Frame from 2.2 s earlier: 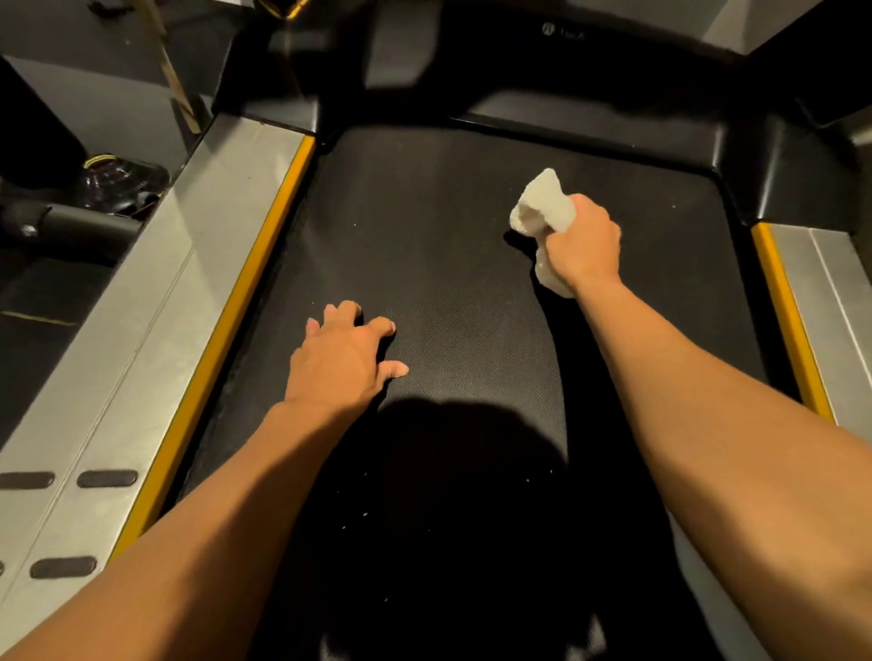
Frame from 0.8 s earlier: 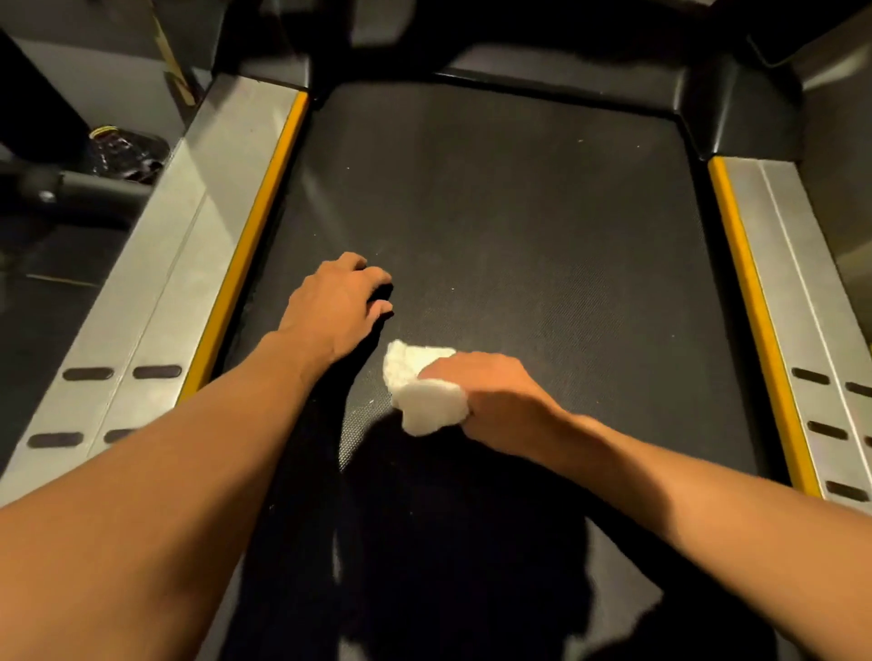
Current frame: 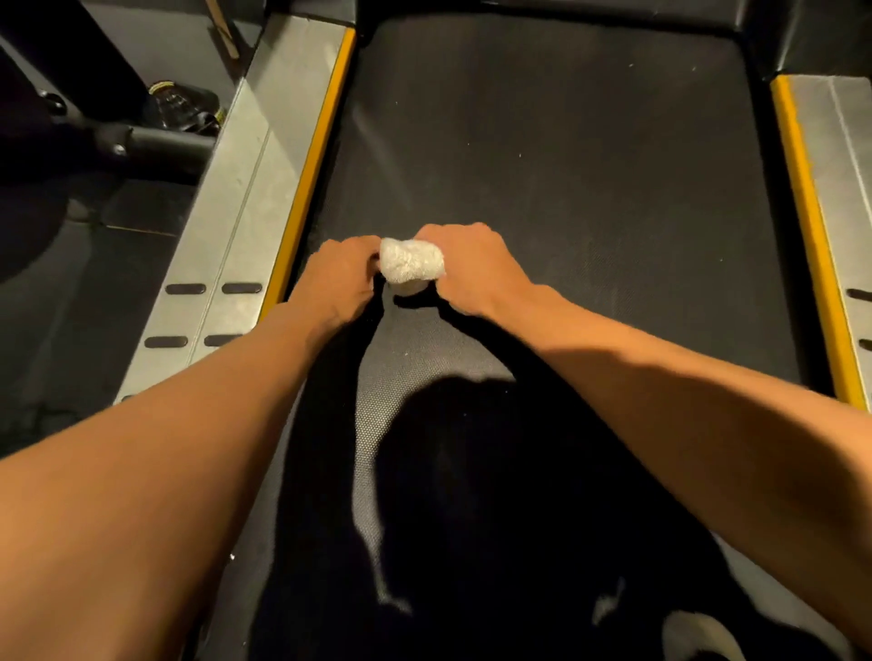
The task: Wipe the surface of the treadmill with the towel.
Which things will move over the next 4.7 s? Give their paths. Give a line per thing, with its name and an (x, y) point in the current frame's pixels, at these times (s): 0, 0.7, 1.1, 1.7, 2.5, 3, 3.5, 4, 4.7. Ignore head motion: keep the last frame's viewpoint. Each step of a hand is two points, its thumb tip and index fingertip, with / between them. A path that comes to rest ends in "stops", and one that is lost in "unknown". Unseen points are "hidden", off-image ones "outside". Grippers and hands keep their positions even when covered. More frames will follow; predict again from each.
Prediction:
small white towel: (411, 263) (389, 396) (368, 351) (352, 410) (364, 337) (369, 365) (458, 305) (517, 314) (559, 340)
left hand: (369, 266)/(381, 255) (353, 266)/(372, 263) (312, 288)/(344, 263) (326, 306)/(333, 333) (342, 352)/(337, 344) (352, 365)/(339, 339) (407, 348)/(402, 341) (447, 371)/(440, 322) (451, 373)/(437, 321)
right hand: (451, 272)/(420, 253) (423, 414)/(393, 403) (404, 360)/(380, 351) (379, 414)/(348, 398) (386, 350)/(370, 336) (397, 370)/(377, 366) (490, 326)/(465, 312) (548, 347)/(517, 321) (560, 370)/(558, 354)

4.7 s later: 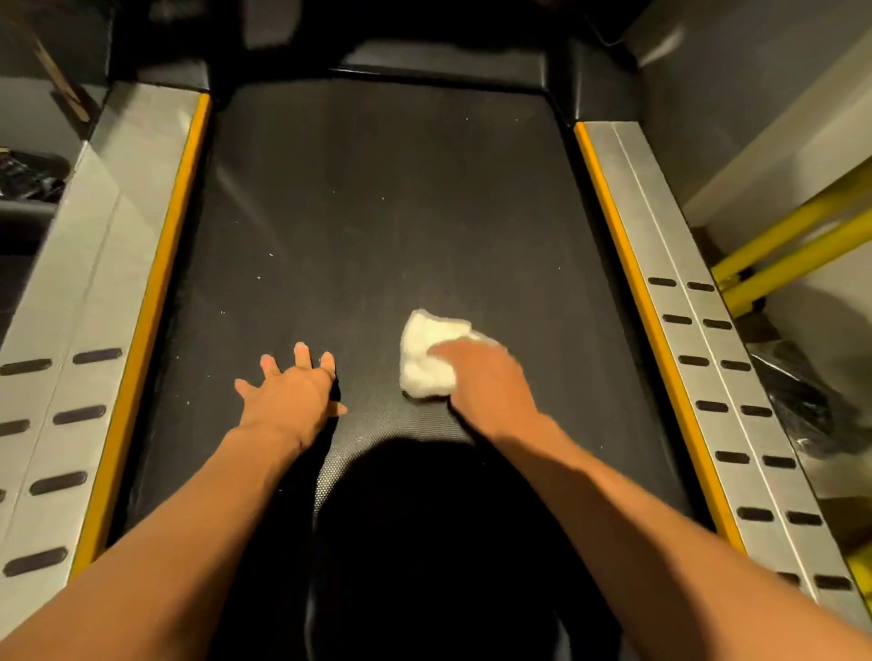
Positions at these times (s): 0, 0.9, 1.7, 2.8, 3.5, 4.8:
small white towel: (432, 353) (541, 329) (552, 302) (330, 264) (264, 388) (359, 424)
left hand: (340, 402)/(322, 355) (388, 406)/(378, 333) (385, 406)/(376, 334) (237, 407)/(243, 361) (198, 419)/(235, 408) (234, 457)/(222, 410)
right hand: (436, 380)/(435, 366) (552, 365)/(536, 343) (575, 327)/(560, 302) (358, 280)/(335, 268) (289, 397)/(277, 399) (381, 440)/(370, 421)

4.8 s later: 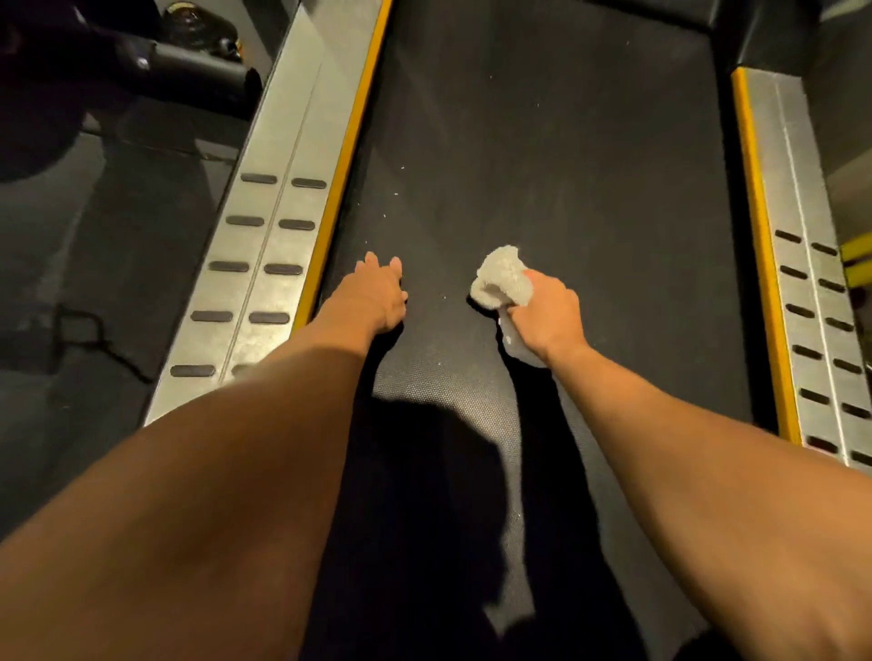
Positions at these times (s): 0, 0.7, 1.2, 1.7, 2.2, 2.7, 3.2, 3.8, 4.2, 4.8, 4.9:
small white towel: (503, 288) (415, 346) (402, 404) (426, 349) (487, 292) (514, 316) (566, 292) (574, 397) (608, 368) (622, 366) (655, 326)
left hand: (400, 290)/(390, 255) (392, 292)/(396, 259) (390, 307)/(393, 291) (401, 296)/(393, 300) (391, 297)/(379, 297) (410, 329)/(414, 290) (443, 331)/(431, 303) (517, 342)/(507, 308) (533, 346)/(525, 311) (563, 347)/(557, 309) (560, 348)/(555, 310)
right hand: (520, 303)/(510, 288) (444, 367)/(424, 364) (431, 413)/(397, 397) (450, 364)/(424, 347) (521, 322)/(496, 294) (538, 352)/(512, 326) (595, 325)/(568, 301) (600, 425)/(574, 396) (635, 407)/(611, 380) (648, 394)/(627, 361) (677, 362)/(657, 326)

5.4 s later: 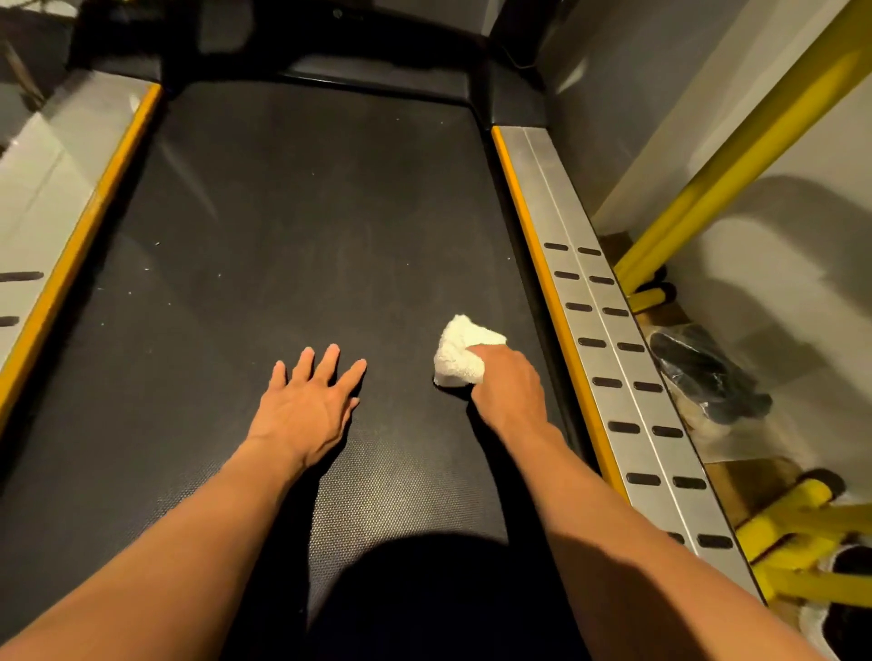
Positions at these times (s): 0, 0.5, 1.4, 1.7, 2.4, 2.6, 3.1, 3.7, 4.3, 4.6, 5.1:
small white towel: (462, 352) (481, 389) (326, 390) (257, 394) (129, 524) (196, 320) (76, 361) (87, 365) (21, 458) (33, 376) outside
left hand: (355, 394)/(360, 354) (336, 398)/(342, 359) (229, 432)/(235, 395) (146, 446)/(180, 403) (78, 434)/(108, 392) (86, 398)/(102, 380) (112, 420)/(117, 406) (105, 423)/(120, 399) outside outside outside
right hand: (487, 381)/(465, 350) (486, 428)/(472, 403) (359, 437)/(328, 411) (293, 429)/(266, 406) (184, 537)/(122, 524) (236, 343)/(207, 331) (121, 362)/(101, 366) (120, 377)/(110, 369) (73, 455)/(46, 460) (79, 389)/(47, 392) (35, 485)/(11, 490)

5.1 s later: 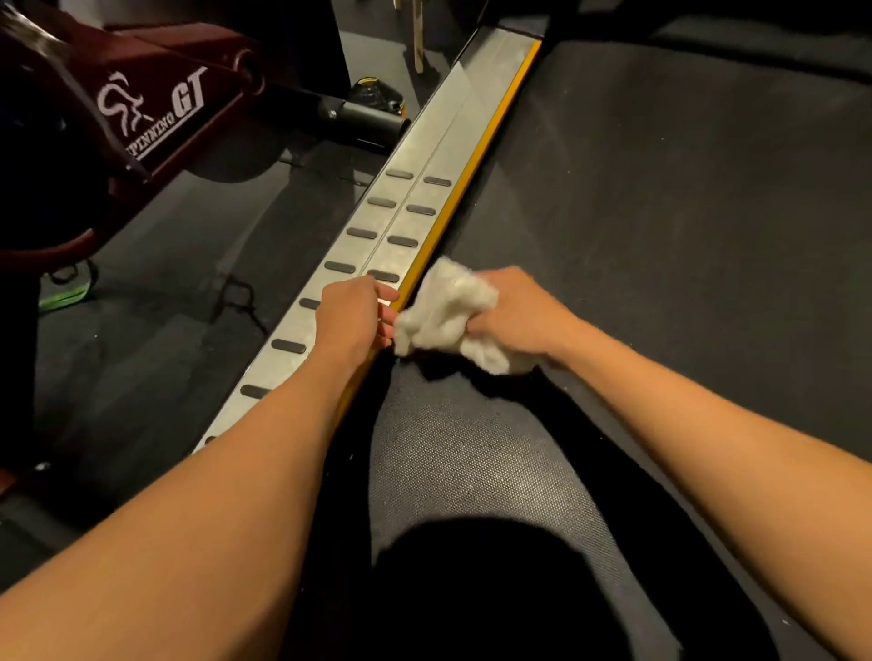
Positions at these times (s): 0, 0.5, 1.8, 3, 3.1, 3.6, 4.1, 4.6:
small white towel: (448, 311) (491, 332) (531, 371) (485, 270) (450, 302) (495, 379) (553, 391) (606, 365)
left hand: (369, 297)/(396, 296) (388, 335)/(408, 350) (439, 384)/(438, 359) (371, 331)/(395, 321) (374, 329)/(397, 319) (419, 355)/(432, 352) (462, 382)/(470, 368) (485, 401)/(491, 397)
right hand: (470, 327)/(463, 323) (506, 352)/(511, 351) (556, 391)/(546, 388) (513, 291)/(497, 281) (479, 324)/(457, 294) (526, 401)/(499, 377) (583, 420)/(558, 399) (635, 391)/(611, 375)

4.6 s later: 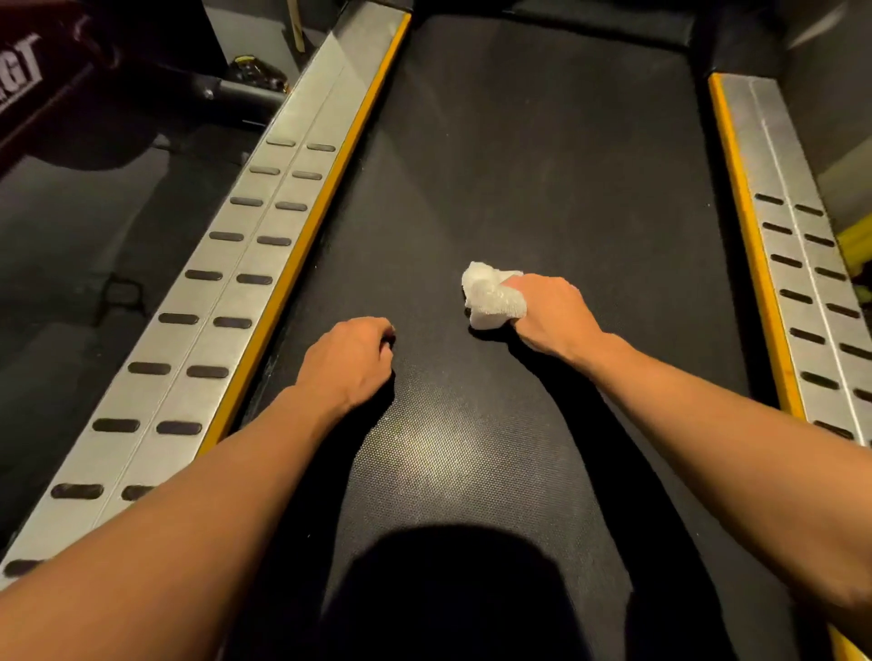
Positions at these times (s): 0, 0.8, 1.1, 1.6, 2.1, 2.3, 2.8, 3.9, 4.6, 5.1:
small white towel: (492, 297) (571, 351) (540, 471) (589, 462) (669, 401) (679, 424) (639, 531) (628, 517) (497, 457) (404, 399)
left hand: (385, 340)/(393, 339) (429, 377)/(433, 363) (436, 390)/(440, 374) (529, 395)/(528, 375) (532, 449)/(528, 365) (533, 446)/(529, 362) (528, 446)/(529, 363) (459, 504)/(488, 400) (443, 506)/(464, 411) (304, 516)/(293, 443)
right hand: (518, 316)/(498, 306) (604, 366)/(579, 354) (566, 493)/(537, 476) (637, 486)/(589, 458) (701, 440)/(677, 407) (698, 460)/(680, 438) (685, 605)/(654, 533) (657, 559)/(668, 569) (532, 493)/(508, 473) (441, 430)/(418, 411)

